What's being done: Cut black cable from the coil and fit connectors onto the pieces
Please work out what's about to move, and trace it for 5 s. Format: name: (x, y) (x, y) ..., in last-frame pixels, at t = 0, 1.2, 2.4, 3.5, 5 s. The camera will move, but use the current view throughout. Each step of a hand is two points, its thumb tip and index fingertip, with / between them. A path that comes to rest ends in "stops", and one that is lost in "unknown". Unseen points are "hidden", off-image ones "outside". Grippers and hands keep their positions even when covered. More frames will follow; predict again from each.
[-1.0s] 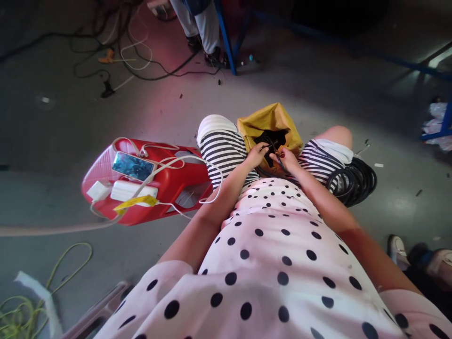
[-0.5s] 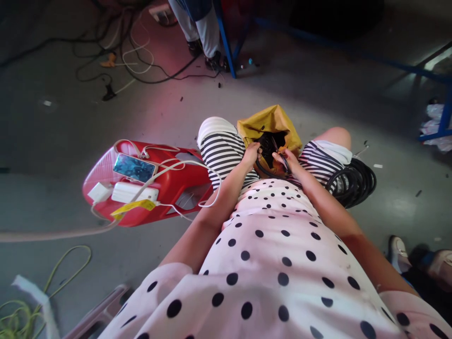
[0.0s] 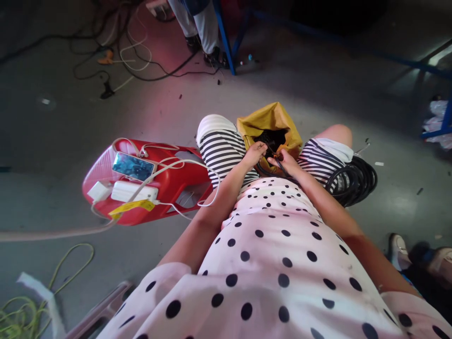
right hand: (263, 161)/(274, 158) (263, 160)/(276, 160) (263, 161)/(276, 159) (268, 148)/(280, 154) (262, 160)/(276, 160)

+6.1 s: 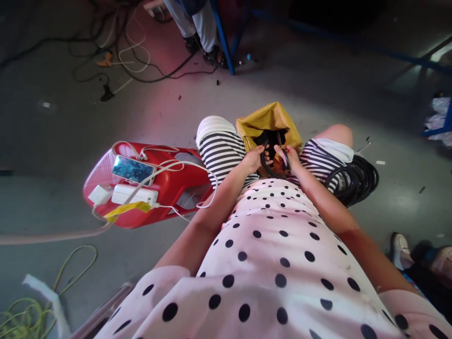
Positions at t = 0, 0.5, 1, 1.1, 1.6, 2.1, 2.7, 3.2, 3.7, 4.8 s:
left hand: (265, 147)/(266, 147) (267, 145)/(263, 146) (268, 148)/(266, 148) (269, 148)/(265, 149) (271, 150)/(266, 151) (270, 151)/(267, 152) (267, 148)/(264, 150) (270, 150)/(265, 150) (272, 152)/(265, 151) (273, 152)/(267, 152)
right hand: (268, 144)/(280, 152) (263, 161)/(276, 159) stops

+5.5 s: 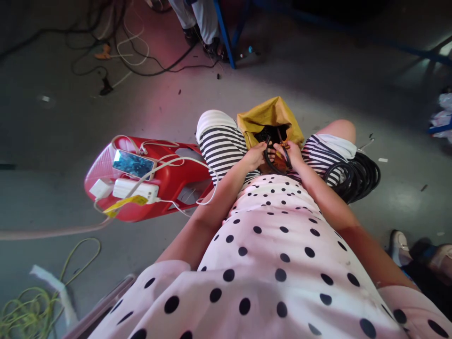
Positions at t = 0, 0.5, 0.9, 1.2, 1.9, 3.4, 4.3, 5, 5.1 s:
right hand: (268, 144)/(281, 149) (264, 157)/(276, 155) (262, 159)/(275, 155) (264, 158)/(276, 157) (264, 156)/(278, 157) unknown

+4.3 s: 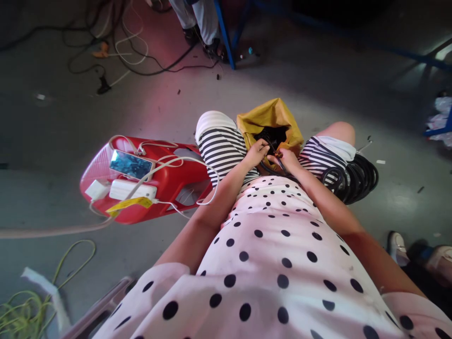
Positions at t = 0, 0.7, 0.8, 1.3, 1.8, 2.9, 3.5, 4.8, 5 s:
black-handled scissors: (276, 155) (279, 153) (281, 152) (281, 153) (278, 155) (278, 154) (281, 152) (317, 146) (329, 151)
black cable: (266, 153) (267, 152) (264, 155) (265, 153) (267, 152) (269, 153) (263, 157) (251, 145) (249, 144)
left hand: (271, 148)/(268, 149) (273, 143)/(269, 146) (272, 141)/(269, 143) (272, 139)/(266, 144) (272, 144)/(269, 147) (273, 149)/(271, 150) (268, 146)/(269, 147) (221, 110)/(233, 117) (212, 106)/(224, 113)
right hand: (263, 157)/(274, 158) (264, 151)/(276, 155) (266, 146)/(277, 153) (266, 154)/(277, 154) (263, 157)/(275, 155) (263, 156)/(276, 157) (266, 150)/(280, 154) (315, 128)/(300, 142) (330, 136)/(311, 148)

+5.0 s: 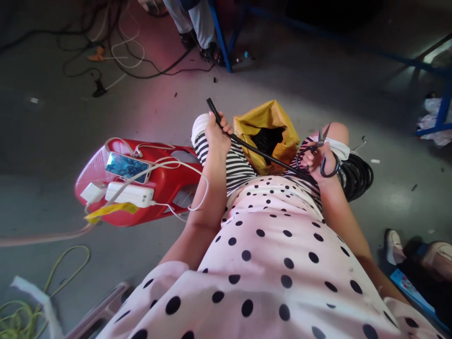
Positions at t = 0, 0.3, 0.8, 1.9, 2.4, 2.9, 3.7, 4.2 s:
black-handled scissors: (323, 151) (307, 157) (291, 156) (276, 154) stops
black cable: (246, 145) (245, 146) (251, 145) (259, 153) (263, 152) stops
left hand: (208, 108)/(220, 115) (216, 105)/(232, 119) (226, 108)/(239, 123) (265, 141)/(260, 145) (272, 142)/(265, 146) (271, 147)/(267, 149) (267, 146)/(266, 149) (266, 146)/(267, 146)
right hand: (323, 136)/(306, 148) (310, 138)/(292, 153) (287, 143)/(279, 154) (263, 157)/(274, 155) (263, 155)/(273, 154) (263, 154)/(273, 153) (263, 155)/(276, 152) (263, 153)/(277, 151)

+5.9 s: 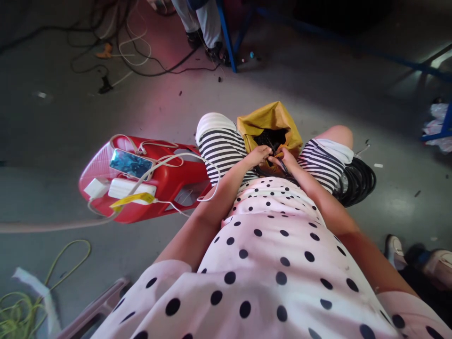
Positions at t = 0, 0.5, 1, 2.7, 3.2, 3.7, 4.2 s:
black cable: (269, 155) (258, 159) (262, 161) (264, 155) (268, 153) stops
left hand: (274, 149)/(271, 154) (261, 145)/(261, 147) (259, 142)/(264, 145) (269, 141)/(264, 148) (273, 146)/(267, 150) stops
right hand: (264, 157)/(276, 154) (269, 148)/(281, 150) (268, 151)/(279, 150) (265, 155)/(277, 153) stops

